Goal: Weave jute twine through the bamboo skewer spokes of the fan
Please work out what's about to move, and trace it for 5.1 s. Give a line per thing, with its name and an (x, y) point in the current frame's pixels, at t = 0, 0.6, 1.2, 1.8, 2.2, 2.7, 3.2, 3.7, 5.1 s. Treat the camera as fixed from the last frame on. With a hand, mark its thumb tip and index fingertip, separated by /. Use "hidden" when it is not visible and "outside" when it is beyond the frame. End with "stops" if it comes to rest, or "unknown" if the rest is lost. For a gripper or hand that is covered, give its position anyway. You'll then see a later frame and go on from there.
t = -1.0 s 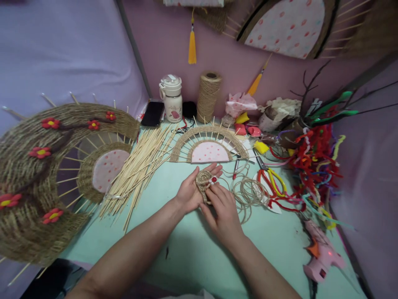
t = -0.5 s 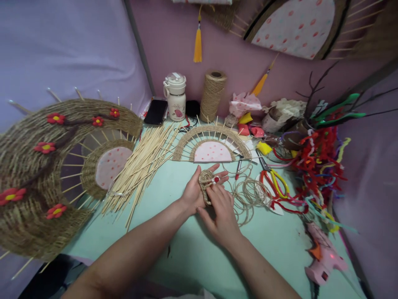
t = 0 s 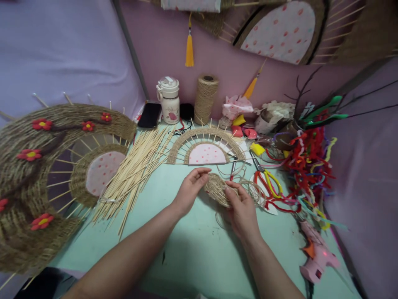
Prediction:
small woven jute sandal: (217, 189) (216, 189) (216, 187) (215, 184) (208, 180) (214, 188) (211, 184) (203, 179) (193, 180)
left hand: (208, 175)/(210, 171) (211, 177)/(210, 178) (212, 180)/(209, 177) (198, 167)/(212, 170) (191, 163)/(211, 166) (209, 178)/(216, 169) (204, 172)/(216, 171) (209, 175)/(202, 166) (198, 188)/(198, 170)
right hand: (225, 188)/(224, 185) (222, 188)/(223, 187) (221, 189)/(222, 186) (212, 200)/(218, 185) (226, 193)/(227, 186) (228, 190)/(224, 182) (230, 191)/(231, 178) (225, 192)/(221, 188) (220, 195)/(218, 187)

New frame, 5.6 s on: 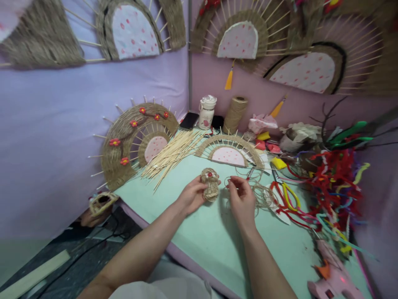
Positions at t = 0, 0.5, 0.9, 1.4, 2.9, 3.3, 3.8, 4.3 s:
small woven jute sandal: (210, 184) (206, 192) (206, 191) (201, 196) (213, 165) (215, 166) stops
larger woven jute sandal: (103, 203) (103, 203) (91, 204) (152, 177) (241, 159) (240, 162) (237, 164) (235, 163)
left hand: (209, 186)/(212, 173) (206, 190)/(210, 177) (206, 190)/(209, 179) (200, 184)/(202, 176) (214, 165)/(216, 158) (212, 163)/(219, 159) (213, 168)/(220, 157) (220, 173)/(221, 164)
right hand: (231, 182)/(231, 179) (143, 196)/(153, 182) (124, 208)/(125, 197) (194, 169)/(197, 165) (239, 174)/(245, 166) (240, 176)/(244, 168) (241, 178)/(244, 168) (240, 177)/(240, 166)

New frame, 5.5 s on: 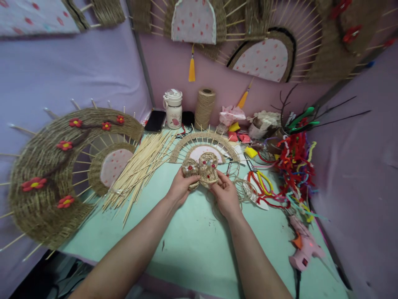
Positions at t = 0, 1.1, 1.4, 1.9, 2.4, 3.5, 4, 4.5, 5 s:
small woven jute sandal: (191, 173) (189, 175) (198, 180) (195, 178) (198, 179) (195, 177) (192, 175) (187, 174) (185, 170)
larger woven jute sandal: (208, 169) (216, 176) (215, 187) (214, 179) (219, 176) (216, 174) (214, 182) (212, 170) (207, 172)
left hand: (202, 177)/(194, 165) (195, 172)/(195, 166) (206, 184)/(206, 175) (204, 180)/(205, 173) (207, 184)/(204, 171) (205, 180)/(202, 170) (201, 178)/(198, 170) (191, 168)/(192, 163) (187, 166)/(191, 161)
right hand: (209, 180)/(212, 168) (229, 174)/(227, 170) (229, 171)/(226, 171) (230, 172)/(224, 167) (226, 174)/(226, 170) (227, 175)/(226, 169) (229, 174)/(229, 174) (220, 179)/(224, 177) (203, 188)/(204, 181)

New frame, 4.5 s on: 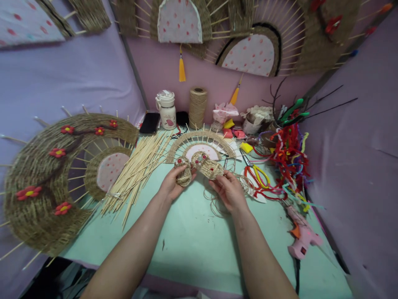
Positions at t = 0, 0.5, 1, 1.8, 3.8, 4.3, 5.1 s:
small woven jute sandal: (183, 174) (181, 169) (181, 170) (182, 171) (177, 170) (179, 170) (192, 174)
larger woven jute sandal: (208, 167) (202, 170) (201, 171) (204, 168) (201, 162) (201, 162) (216, 186)
left hand: (187, 167)/(188, 162) (183, 166)/(187, 160) (182, 165)/(187, 160) (183, 166)/(188, 161) (180, 164)/(178, 159) (183, 165)/(180, 161) (176, 158)/(199, 162)
right hand: (215, 175)/(220, 173) (199, 186)/(200, 179) (198, 191)/(199, 179) (198, 191)/(198, 181) unknown

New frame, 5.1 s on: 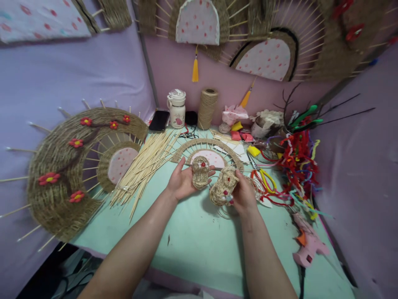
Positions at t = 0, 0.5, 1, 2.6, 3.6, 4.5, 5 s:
small woven jute sandal: (200, 173) (202, 183) (175, 204) hidden hidden hidden hidden
larger woven jute sandal: (223, 187) (219, 189) (204, 202) hidden hidden hidden hidden
left hand: (186, 156)/(207, 161) (197, 178)/(207, 173) (173, 204)/(186, 189) unknown
right hand: (236, 169)/(229, 169) (228, 171)/(222, 171) (207, 182)/(204, 184) (184, 208)/(184, 205) (177, 219)/(178, 214) (176, 213)/(178, 212) (177, 214)/(177, 212)

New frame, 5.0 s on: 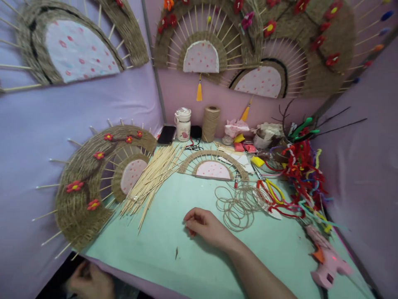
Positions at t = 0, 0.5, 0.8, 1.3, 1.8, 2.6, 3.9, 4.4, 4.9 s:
unfinished jute and skewer fan: (214, 164) (214, 164) (214, 164) (211, 162) (222, 158) (189, 113) (180, 110) (171, 109) (170, 117)
loose jute twine: (238, 206) (238, 206) (238, 206) (238, 206) (238, 206) (248, 203) (236, 192) (232, 197) (242, 199)
right hand: (185, 223)/(186, 222) (198, 206)/(197, 207) (227, 165)/(224, 164) (217, 161)/(218, 160) (228, 153)/(228, 148) (295, 141)/(285, 143) (245, 133)/(240, 131) (235, 135)/(231, 140) (227, 137)/(224, 143)

